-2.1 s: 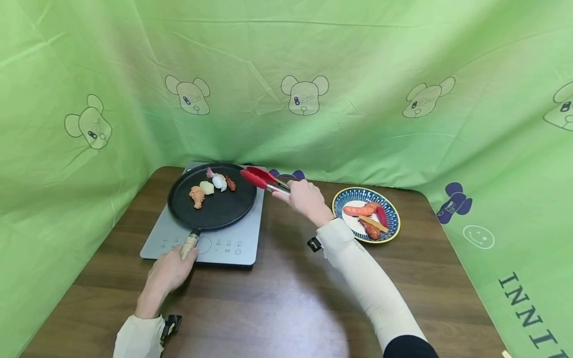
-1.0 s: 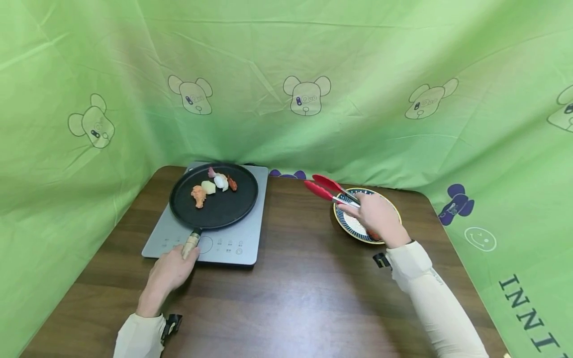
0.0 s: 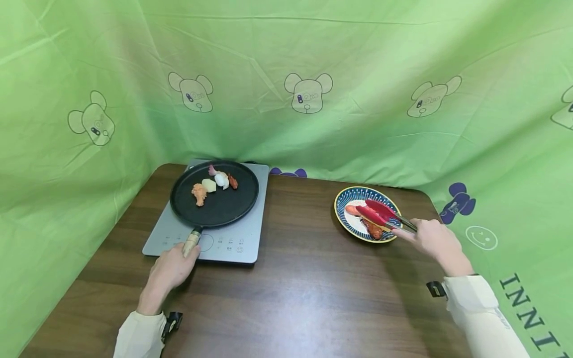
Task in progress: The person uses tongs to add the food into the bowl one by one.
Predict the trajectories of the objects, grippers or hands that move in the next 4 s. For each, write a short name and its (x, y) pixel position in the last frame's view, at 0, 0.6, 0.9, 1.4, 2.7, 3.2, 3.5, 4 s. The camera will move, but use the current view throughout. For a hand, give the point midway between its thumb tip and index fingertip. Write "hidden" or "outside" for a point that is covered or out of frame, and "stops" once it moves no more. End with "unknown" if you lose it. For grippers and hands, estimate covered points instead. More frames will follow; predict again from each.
red-tipped metal tongs: (387, 217) (397, 228) stops
right hand: (408, 229) (418, 242) (420, 240) (422, 240) (422, 240) stops

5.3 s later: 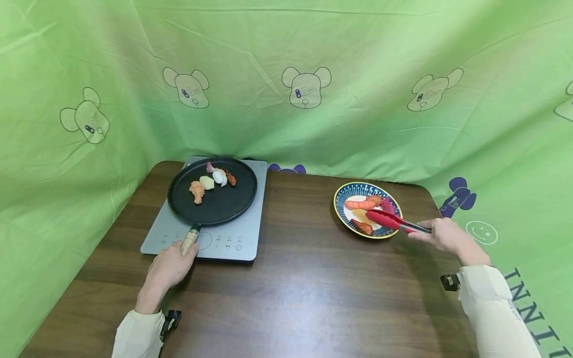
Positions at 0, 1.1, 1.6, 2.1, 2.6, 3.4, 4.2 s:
red-tipped metal tongs: (398, 223) (401, 219) (398, 217) (393, 214) (384, 209) (362, 198) (324, 188)
yellow food slice: (364, 216) (367, 206) (361, 202) (356, 199) (345, 194) (322, 184) (283, 179)
right hand: (420, 234) (421, 234) (416, 231) (411, 228) (402, 221) (381, 208) (341, 201)

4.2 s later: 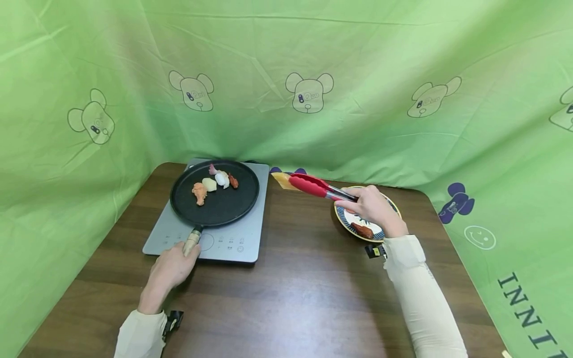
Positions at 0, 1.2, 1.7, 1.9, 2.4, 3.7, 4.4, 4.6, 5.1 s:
red-tipped metal tongs: (326, 191) (273, 194) (260, 199) (253, 200) (248, 201) (239, 195) (244, 194) (250, 194) (282, 191)
yellow food slice: (286, 181) (235, 187) (220, 192) (215, 194) (211, 196) (208, 185) (216, 196) stops
right hand: (343, 204) (290, 204) (276, 209) (271, 210) (264, 212) (253, 207) (258, 207) (266, 209) (301, 208)

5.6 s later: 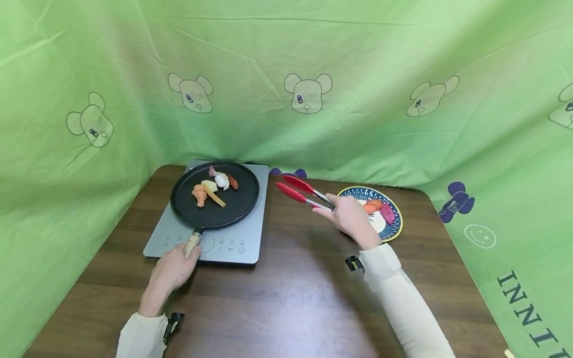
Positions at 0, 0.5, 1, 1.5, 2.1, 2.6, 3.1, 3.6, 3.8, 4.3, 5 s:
red-tipped metal tongs: (306, 194) (328, 200) (347, 203) (368, 207) (377, 210) (378, 210) (378, 206) (380, 207) (381, 209) (382, 210) (386, 210)
right hand: (327, 211) (350, 218) (369, 219) (387, 214) (397, 216) (400, 215) (397, 214) (401, 218) (402, 221) stops

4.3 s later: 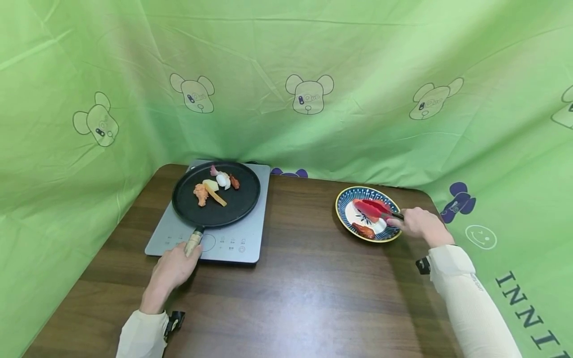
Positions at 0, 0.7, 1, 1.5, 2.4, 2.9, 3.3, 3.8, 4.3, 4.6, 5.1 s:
red-tipped metal tongs: (382, 212) (385, 212) (387, 213) (391, 213) (388, 204) (371, 196) (350, 194) (326, 188) (299, 189) (285, 193) (263, 197)
orange-pink sausage: (367, 207) (368, 204) (369, 203) (372, 199) (368, 189) (349, 179) (327, 177) (301, 173) (273, 176) (258, 180) (237, 189)
right hand: (402, 223) (405, 225) (407, 225) (410, 228) (407, 221) (391, 216) (372, 214) (346, 209) (317, 206) (303, 207) (283, 213)

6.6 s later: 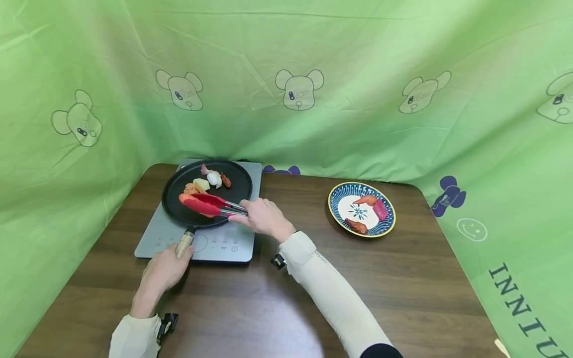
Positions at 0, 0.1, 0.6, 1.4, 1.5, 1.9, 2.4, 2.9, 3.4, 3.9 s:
red-tipped metal tongs: (219, 207) (218, 206) (217, 206) (211, 207) (211, 207) (219, 206) (259, 202) (313, 201) (343, 201) (371, 205)
orange-pink sausage: (194, 205) (192, 204) (192, 205) (188, 208) (187, 214) stops
right hand: (241, 218) (240, 218) (236, 218) (230, 217) (230, 216) (239, 215) (278, 214) (331, 215) (361, 216) (389, 219)

